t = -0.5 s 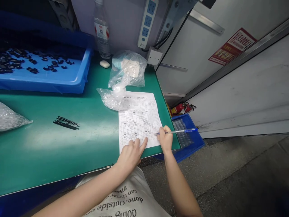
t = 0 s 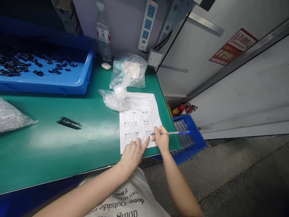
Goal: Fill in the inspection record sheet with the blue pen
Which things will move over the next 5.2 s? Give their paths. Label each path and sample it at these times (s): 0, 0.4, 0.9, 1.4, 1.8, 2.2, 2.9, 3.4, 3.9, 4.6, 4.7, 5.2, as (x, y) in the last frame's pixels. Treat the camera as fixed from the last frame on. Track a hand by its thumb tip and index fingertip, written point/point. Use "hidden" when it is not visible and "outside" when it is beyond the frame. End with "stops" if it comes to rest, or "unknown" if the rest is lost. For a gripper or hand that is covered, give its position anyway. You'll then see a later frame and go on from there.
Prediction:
left hand: (136, 154)/(148, 137) (144, 154)/(149, 138) (146, 157)/(150, 137) stops

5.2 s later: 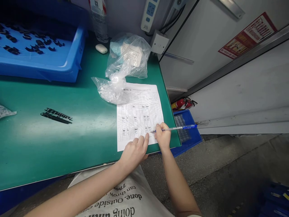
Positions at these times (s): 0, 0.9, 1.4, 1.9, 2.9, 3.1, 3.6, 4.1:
left hand: (144, 154)/(147, 134) (145, 153)/(146, 134) (144, 153)/(147, 135) (144, 153)/(146, 135) (144, 153)/(146, 135) (144, 152)/(146, 134) (145, 152)/(147, 134) (154, 161)/(144, 146)

